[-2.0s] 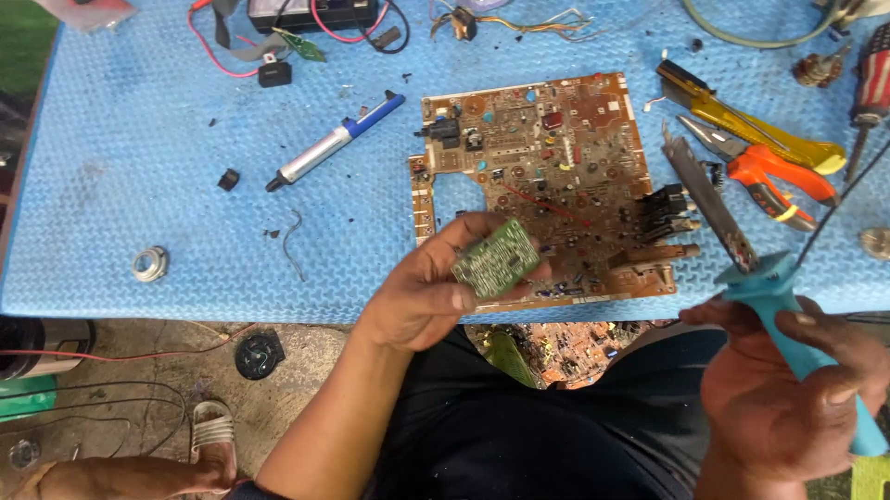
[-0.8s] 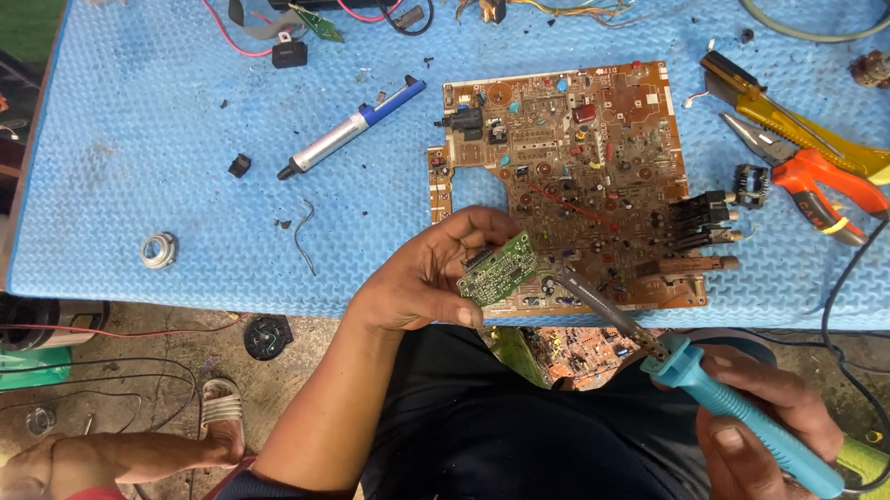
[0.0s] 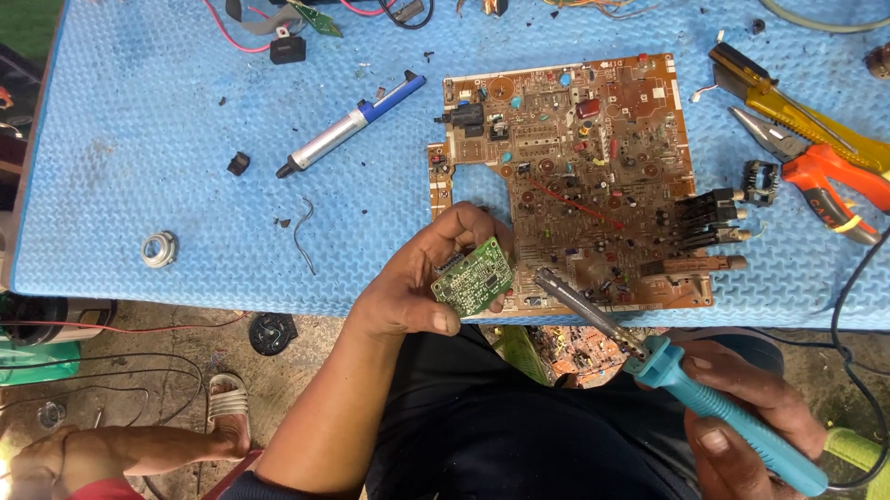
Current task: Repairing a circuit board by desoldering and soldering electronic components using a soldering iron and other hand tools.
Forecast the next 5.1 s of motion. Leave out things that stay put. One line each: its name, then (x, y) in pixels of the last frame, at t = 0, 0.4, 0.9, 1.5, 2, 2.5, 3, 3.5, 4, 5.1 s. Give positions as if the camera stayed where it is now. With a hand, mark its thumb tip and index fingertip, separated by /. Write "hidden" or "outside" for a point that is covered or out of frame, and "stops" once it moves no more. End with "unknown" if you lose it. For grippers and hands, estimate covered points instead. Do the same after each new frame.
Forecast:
teal soldering iron: (667, 372) (656, 377) (646, 385) (642, 387) (637, 385) (635, 386) (638, 387) (639, 382) (650, 380) (638, 382)
small green and tan circuit board: (473, 279) (477, 291) (474, 302) (471, 307) (464, 311) (463, 311) (457, 317) (459, 313) stops
left hand: (454, 323)/(486, 250) (454, 342)/(495, 266) (450, 350)/(495, 279) (447, 355)/(487, 284) (438, 354)/(482, 286) (439, 354)/(479, 290) (426, 357)/(468, 305) (427, 349)/(477, 295) (436, 344)/(483, 285) (438, 348)/(486, 286)
right hand: (704, 425)/(696, 368) (692, 425)/(683, 371) (677, 427)/(660, 378) (672, 431)/(661, 383) (665, 431)/(659, 384) (658, 432)/(653, 389) (665, 434)/(656, 388) (665, 425)/(659, 380) (681, 420)/(678, 376) (665, 427)/(658, 382)

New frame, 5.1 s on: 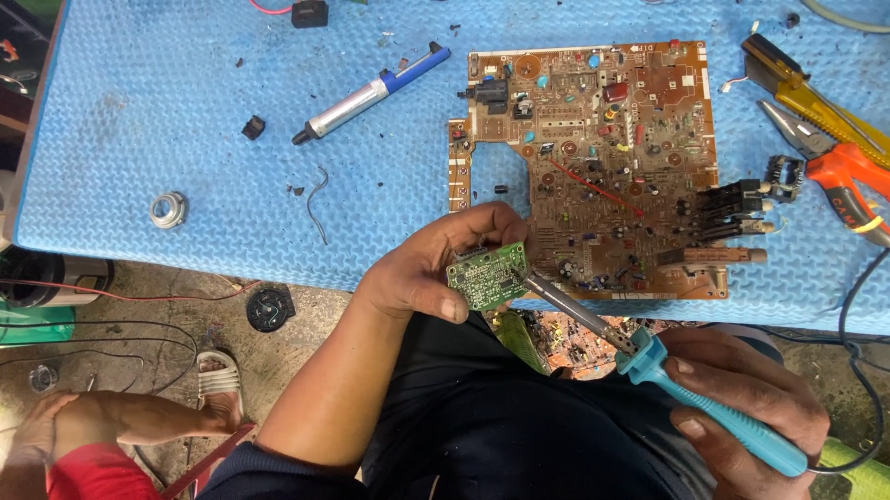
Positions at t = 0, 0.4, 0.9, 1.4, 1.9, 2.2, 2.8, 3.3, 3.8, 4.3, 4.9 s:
teal soldering iron: (654, 362) (662, 357) (664, 356) (669, 354) (668, 354) (667, 354) (674, 346) (773, 298) (799, 308) (784, 307) (786, 314)
small green and tan circuit board: (487, 276) (504, 262) (506, 260) (513, 258) (511, 258) (512, 259) (525, 242) (537, 205) (589, 187) (567, 187) (567, 187)
left hand: (461, 311)/(509, 256) (478, 283)/(530, 230) (479, 292)/(524, 231) (489, 276)/(531, 227) (487, 272)/(533, 229) (487, 272)/(536, 229) (494, 257)/(524, 226) (501, 197)/(504, 214) (599, 181)/(591, 112) (479, 174)/(503, 139) (496, 195)/(497, 191)
right hand: (679, 407)/(674, 363) (685, 406)/(682, 357) (686, 406)/(681, 358) (691, 405)/(687, 356) (687, 401)/(684, 355) (690, 403)/(684, 356) (696, 396)/(699, 350) (782, 352)/(809, 294) (811, 366)/(839, 309) (793, 365)/(820, 305) (797, 375)/(821, 314)

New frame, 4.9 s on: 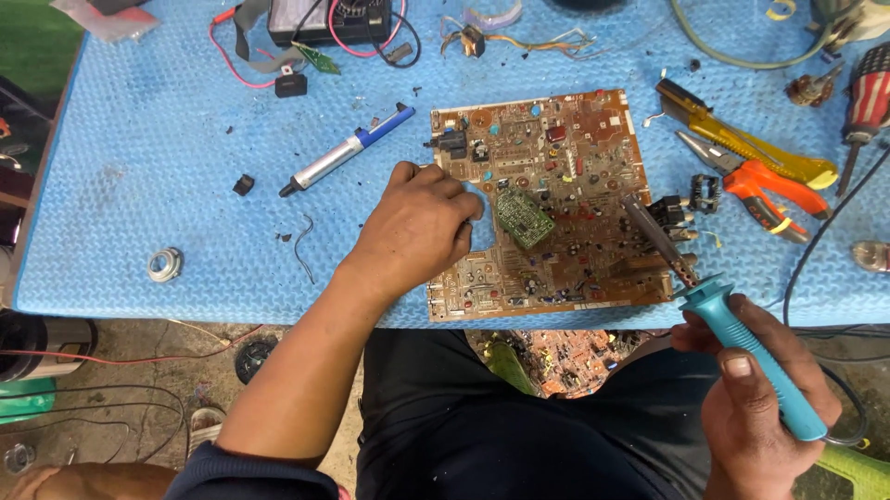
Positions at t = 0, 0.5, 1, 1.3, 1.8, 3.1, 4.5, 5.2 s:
teal soldering iron: (713, 304) (736, 309) (774, 310) (743, 293) (696, 257) (658, 179) (668, 212) (657, 221)
small green and tan circuit board: (523, 217) (523, 217) (523, 217) (523, 217) (510, 180) (574, 215) (567, 231) (572, 236)
left hand: (461, 226)/(463, 223) (529, 17)/(524, 30) unknown
right hand: (728, 355)/(743, 302) (758, 364)/(770, 306) (795, 365)/(804, 311) (765, 346)/(776, 298) (697, 317)/(711, 280) (596, 243)/(653, 206) (594, 270)/(670, 246) (596, 271)/(658, 252)

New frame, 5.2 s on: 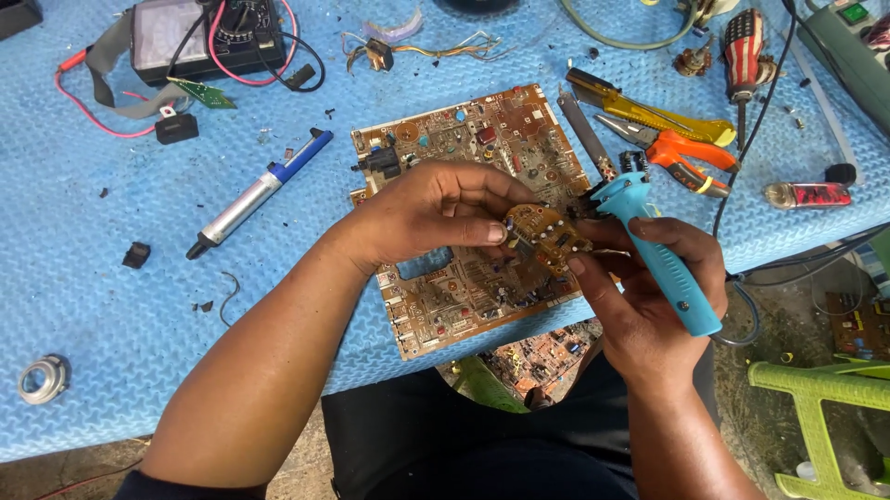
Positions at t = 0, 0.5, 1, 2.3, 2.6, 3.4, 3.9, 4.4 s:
teal soldering iron: (630, 206) (622, 210) (654, 195) (648, 169) (648, 171) (646, 171) (707, 159) (665, 171)
small green and tan circuit board: (547, 237) (538, 233) (482, 162) (407, 221) (408, 224) (405, 227) (404, 224) (394, 197)
left hand: (504, 239)/(534, 201) (502, 239)/(528, 202) (457, 149)/(474, 126) (439, 188)/(440, 187) (441, 186)/(436, 185) (439, 190)/(434, 187) (440, 184)/(433, 185) (431, 231)/(420, 180)
right hand: (579, 269)/(641, 237) (572, 276)/(634, 244) (600, 258)/(665, 226) (602, 225)/(649, 197) (604, 225)/(649, 197) (606, 223)/(649, 197) (663, 226)/(716, 183) (622, 231)/(668, 194)

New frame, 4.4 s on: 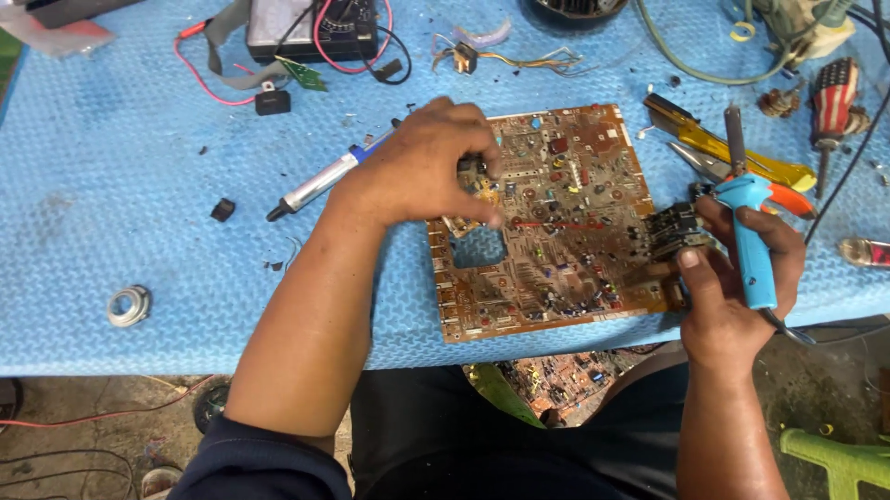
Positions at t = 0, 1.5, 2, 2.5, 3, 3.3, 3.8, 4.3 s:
teal soldering iron: (747, 201) (753, 211) (766, 212) (783, 212) (791, 212) (788, 209) (780, 213) (781, 215)
small green and tan circuit board: (473, 187) hidden hidden (399, 204) stops
left hand: (498, 226)/(496, 176) (463, 177)/(493, 139) (489, 169)/(493, 149) (514, 220)/(513, 145) (520, 199)/(514, 192) (516, 187)/(513, 178) (470, 164)/(498, 155) (474, 167)/(500, 157)
right hand: (690, 255)/(746, 225) (688, 267)/(746, 234) (699, 267)/(758, 232) (707, 274)/(773, 236) stops

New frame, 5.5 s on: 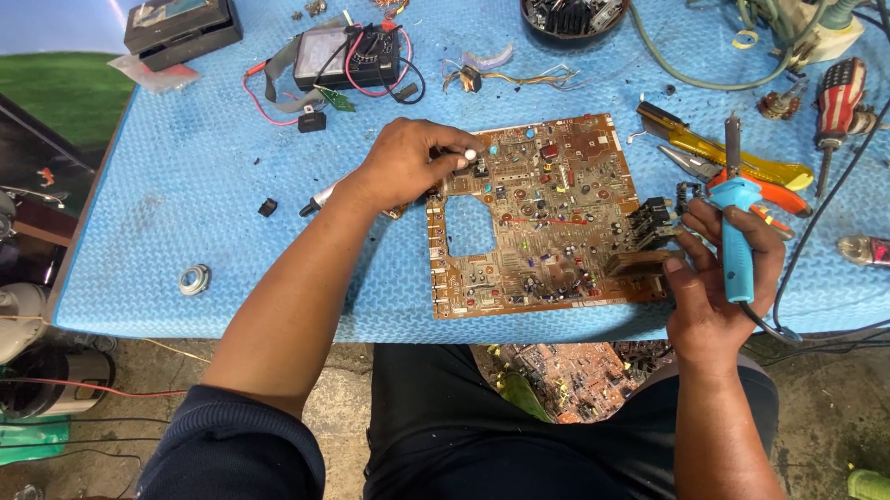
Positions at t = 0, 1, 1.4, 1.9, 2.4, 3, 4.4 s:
teal soldering iron: (736, 203) (737, 201) (738, 202) (736, 202) (729, 204) (728, 204) (764, 210)
small round silver-white component: (470, 154) (491, 170) (463, 169) (392, 139) (379, 188) hidden hidden
left hand: (462, 160)/(484, 147) (482, 179)/(487, 170) (462, 172)/(457, 159) (390, 143)/(391, 126) (367, 184)/(378, 180) (379, 178)/(395, 173) (674, 138)/(677, 134)

